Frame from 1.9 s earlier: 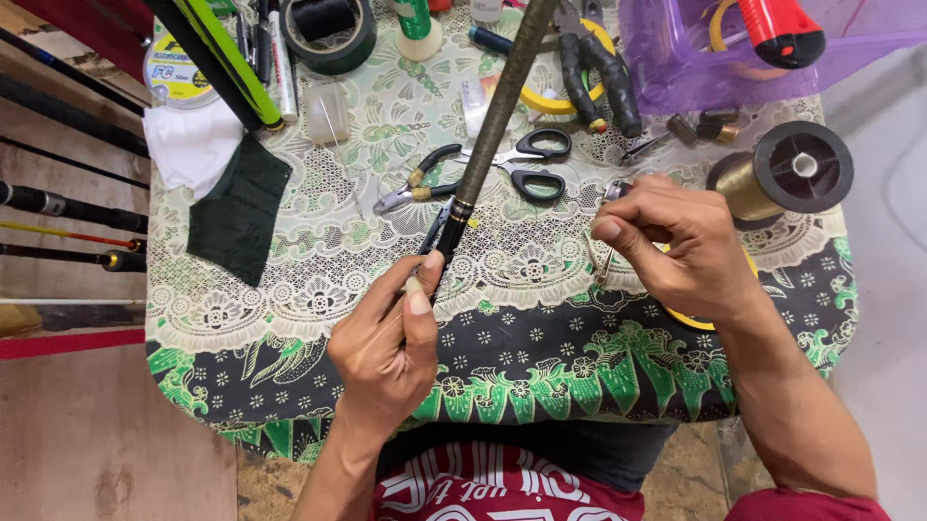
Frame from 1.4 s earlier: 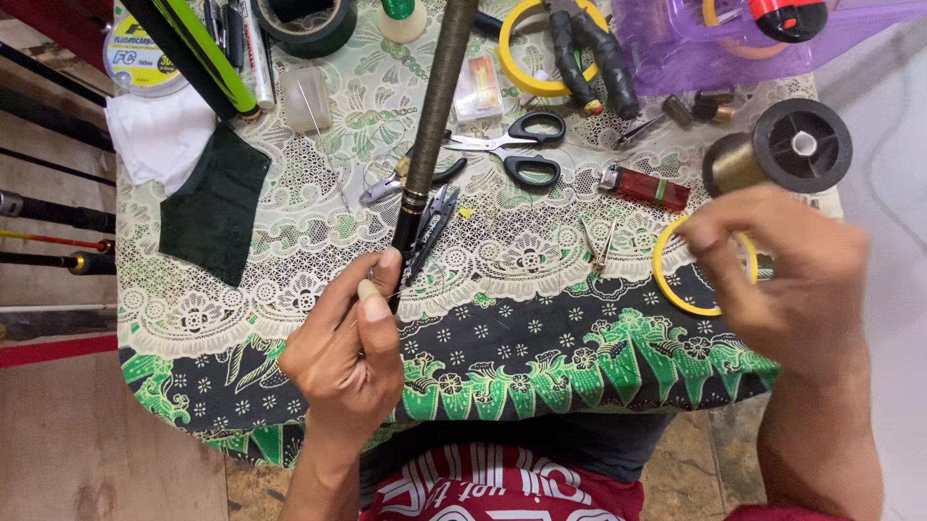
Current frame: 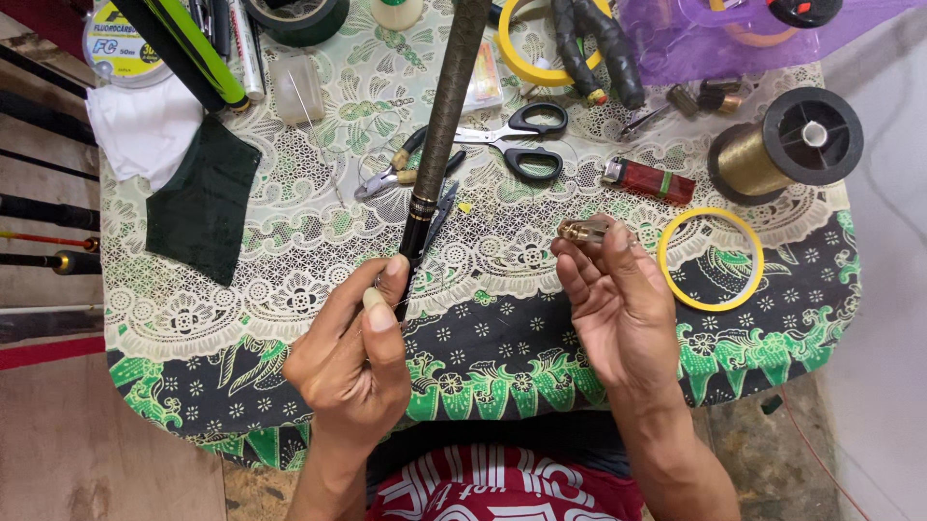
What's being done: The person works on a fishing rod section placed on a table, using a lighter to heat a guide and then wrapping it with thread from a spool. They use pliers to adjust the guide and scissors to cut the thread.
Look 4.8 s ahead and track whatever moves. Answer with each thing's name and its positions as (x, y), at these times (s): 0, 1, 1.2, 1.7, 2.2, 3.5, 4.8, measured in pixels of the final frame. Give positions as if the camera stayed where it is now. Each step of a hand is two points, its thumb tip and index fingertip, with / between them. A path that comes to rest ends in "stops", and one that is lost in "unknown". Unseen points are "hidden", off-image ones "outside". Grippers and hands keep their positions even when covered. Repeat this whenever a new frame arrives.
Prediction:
left hand: (377, 305)/(402, 277) (380, 309)/(406, 281) (383, 311)/(408, 283) (384, 312)/(409, 290) (384, 312)/(406, 279) (387, 318)/(412, 285) (391, 325)/(414, 311)
right hand: (618, 234)/(595, 223) (616, 238)/(600, 228) (613, 238)/(600, 229) (615, 241)/(601, 232) (611, 235)/(599, 229) (611, 241)/(603, 235) (612, 250)/(611, 244)

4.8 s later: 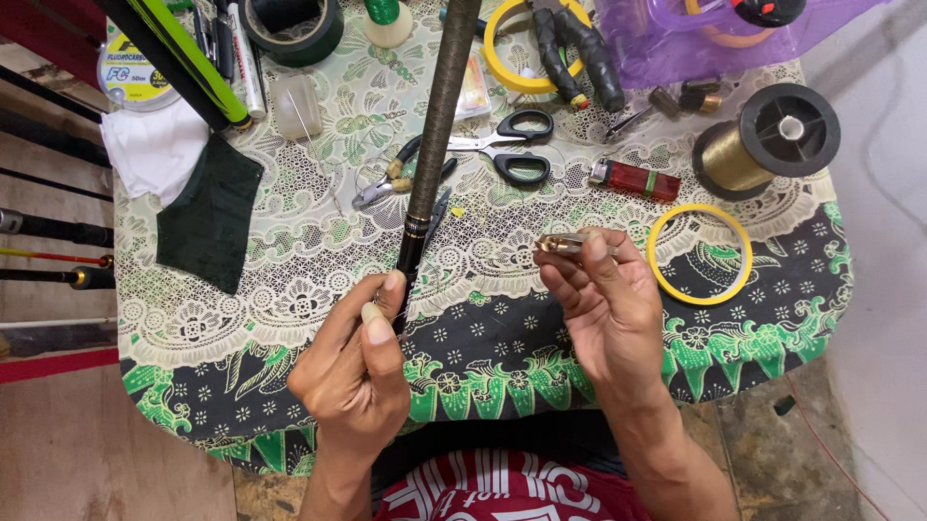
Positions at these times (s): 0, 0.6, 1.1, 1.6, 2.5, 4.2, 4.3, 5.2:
dark fishing rod section: (432, 155) (431, 156) (430, 156) (431, 157) (443, 169) (391, 196) (394, 194) (440, 171)
small metal thread snips: (568, 245) (571, 239) (576, 240) (574, 234) hidden (568, 263) stops
black spool of gold thread: (766, 140) (766, 140) (766, 140) (766, 140) (766, 140) (766, 140) (766, 140) (800, 153)
left hand: (379, 318)/(404, 307) (376, 323)/(401, 295) (377, 318)/(402, 303) (376, 320)/(402, 302) (385, 321)/(410, 293) (391, 308)/(363, 286) (395, 306)/(364, 286) (479, 335)/(395, 275)
right hand: (594, 246)/(595, 240) (599, 238)/(594, 233) (603, 237)/(593, 233) (604, 232)/(592, 230) (540, 249)/(565, 211) unknown

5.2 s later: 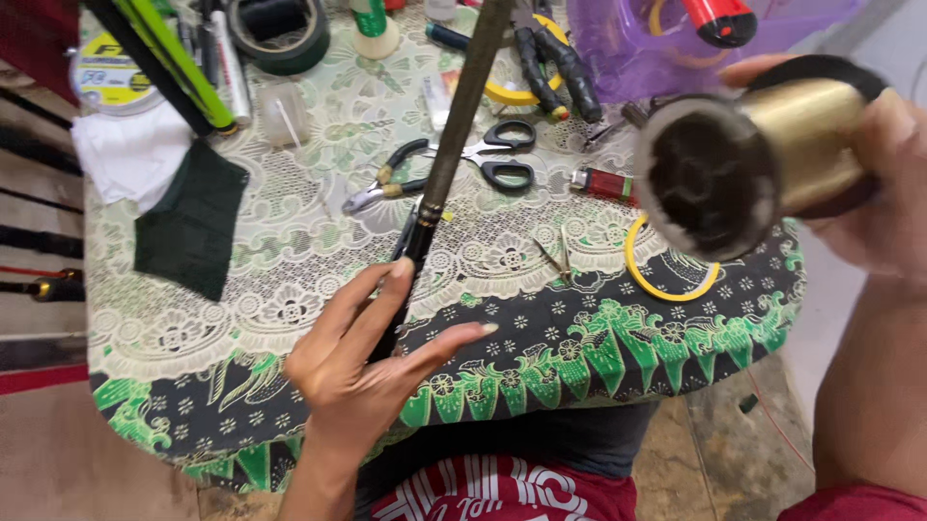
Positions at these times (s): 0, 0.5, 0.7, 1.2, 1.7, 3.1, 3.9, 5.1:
dark fishing rod section: (445, 168) (395, 157) (417, 74) (426, 70) (419, 140) (551, 154) (681, 155) (662, 148)
black spool of gold thread: (768, 152) (515, 200) (485, 232) (466, 235) (445, 297) (678, 161) (727, 149) (711, 157)
left hand: (481, 328)/(403, 267) (463, 277)/(375, 219) (457, 266)/(375, 210) (435, 318)/(384, 236) (508, 330)/(426, 262) (495, 288)/(490, 262) (608, 260)/(615, 229) (619, 270)/(606, 225)
right hand: (873, 107)/(733, 81) (617, 193)/(511, 120) (603, 205)/(489, 121) (563, 216)/(475, 117) (498, 300)/(444, 209) (623, 202)/(715, 79) (682, 150)/(763, 105) (733, 148)/(723, 145)

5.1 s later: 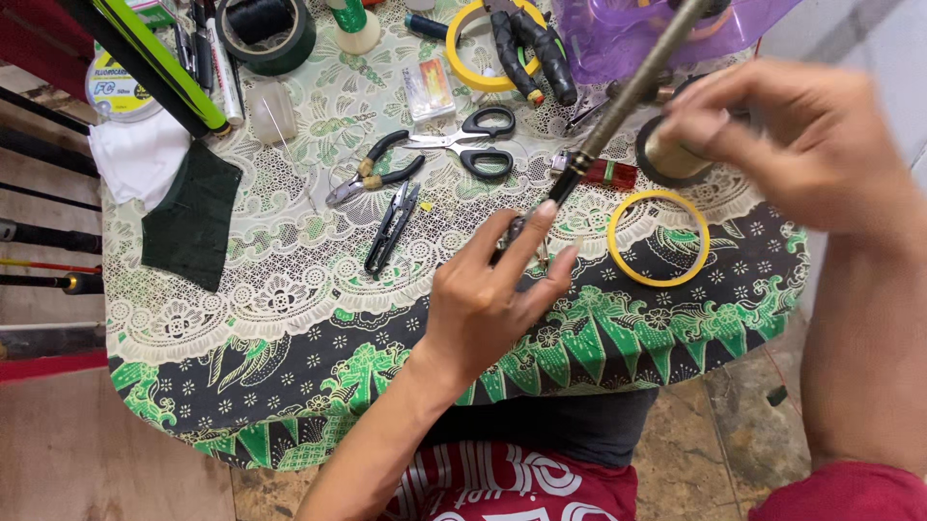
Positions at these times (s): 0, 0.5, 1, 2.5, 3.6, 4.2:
dark fishing rod section: (607, 127) (466, 146) (353, 158) (354, 142) (375, 134) (383, 122)
left hand: (575, 254)/(551, 208) (441, 269)/(419, 243) (386, 283)/(333, 251) (366, 263)/(315, 244) (380, 255)/(337, 227) (379, 242)/(342, 212)

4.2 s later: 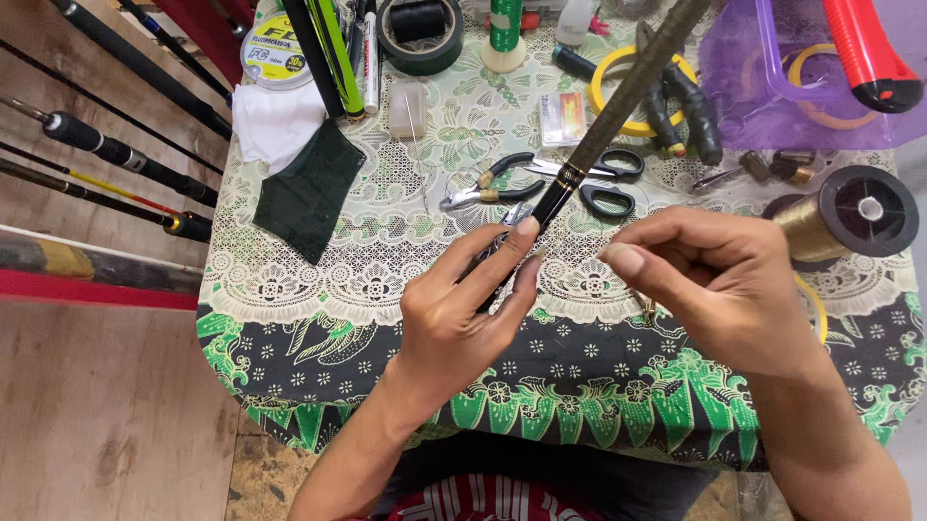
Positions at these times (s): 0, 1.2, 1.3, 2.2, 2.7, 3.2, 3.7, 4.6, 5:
dark fishing rod section: (591, 145) (541, 126) (538, 125) (580, 125) (584, 130) (581, 129) (587, 131) stops
left hand: (533, 257)/(531, 222) (494, 244)/(486, 210) (492, 241)/(484, 207) (560, 285)/(508, 220) (549, 291)/(512, 224) (529, 267)/(513, 222) (542, 264)/(532, 246) (540, 269)/(514, 227) (530, 266)/(513, 227)
right hand: (613, 257)/(610, 267) (730, 158)/(720, 169) (721, 162)/(711, 167) (582, 267)/(579, 274) (579, 262)/(577, 269) (589, 252)/(584, 258) (581, 272)/(574, 274) (590, 251)/(588, 255) (592, 243)/(592, 247)

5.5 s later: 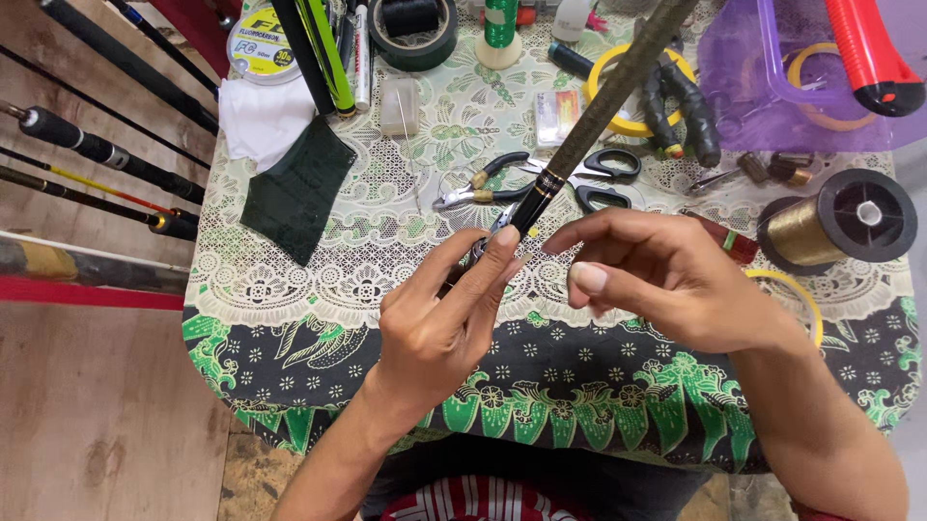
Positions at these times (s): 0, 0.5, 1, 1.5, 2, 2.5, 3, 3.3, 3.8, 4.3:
dark fishing rod section: (579, 140) (598, 143) (614, 132) (664, 123) (669, 101) (673, 93) (664, 112) (658, 111) (658, 115) (696, 133)
left hand: (518, 265)/(509, 232) (549, 294)/(516, 237) (517, 253)/(527, 220) (537, 260)/(547, 223) (539, 247)/(548, 204) (530, 253)/(535, 210) (573, 331)/(537, 218) (556, 295)/(533, 218) (530, 252)/(539, 217) (553, 267)/(564, 230)
right hand: (576, 276)/(544, 252) (573, 283)/(566, 278) (643, 245)/(641, 242) (672, 218)/(668, 224) (661, 226)/(665, 231) (627, 190)/(630, 198) (570, 268)/(570, 279) (580, 249)/(579, 260) (586, 244)/(584, 242) (598, 231)/(623, 222)

